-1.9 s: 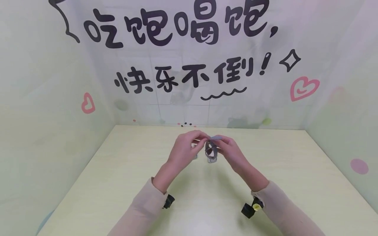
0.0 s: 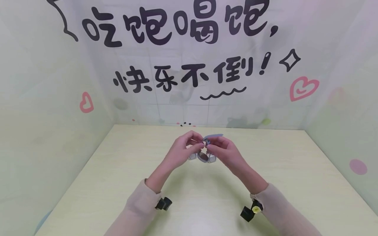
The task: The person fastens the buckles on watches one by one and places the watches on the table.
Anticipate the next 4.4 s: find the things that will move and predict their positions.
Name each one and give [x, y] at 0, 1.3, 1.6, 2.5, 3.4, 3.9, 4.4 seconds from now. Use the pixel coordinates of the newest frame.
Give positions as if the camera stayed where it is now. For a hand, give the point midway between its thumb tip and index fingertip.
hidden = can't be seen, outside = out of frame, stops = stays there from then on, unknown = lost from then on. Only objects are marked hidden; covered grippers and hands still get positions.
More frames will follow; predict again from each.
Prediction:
left hand: [198, 141] [198, 132] [197, 132] [192, 140] [196, 138] [199, 140] [196, 142]

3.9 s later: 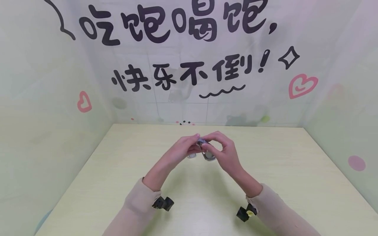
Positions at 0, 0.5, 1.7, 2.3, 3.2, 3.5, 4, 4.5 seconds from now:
gray-blue strap watch: [206, 148] [204, 145] [200, 145] [202, 148] [202, 148] [204, 149] [206, 145] [212, 142]
right hand: [197, 142] [199, 142] [198, 146] [199, 146] [197, 146] [199, 145] [204, 140] [209, 136]

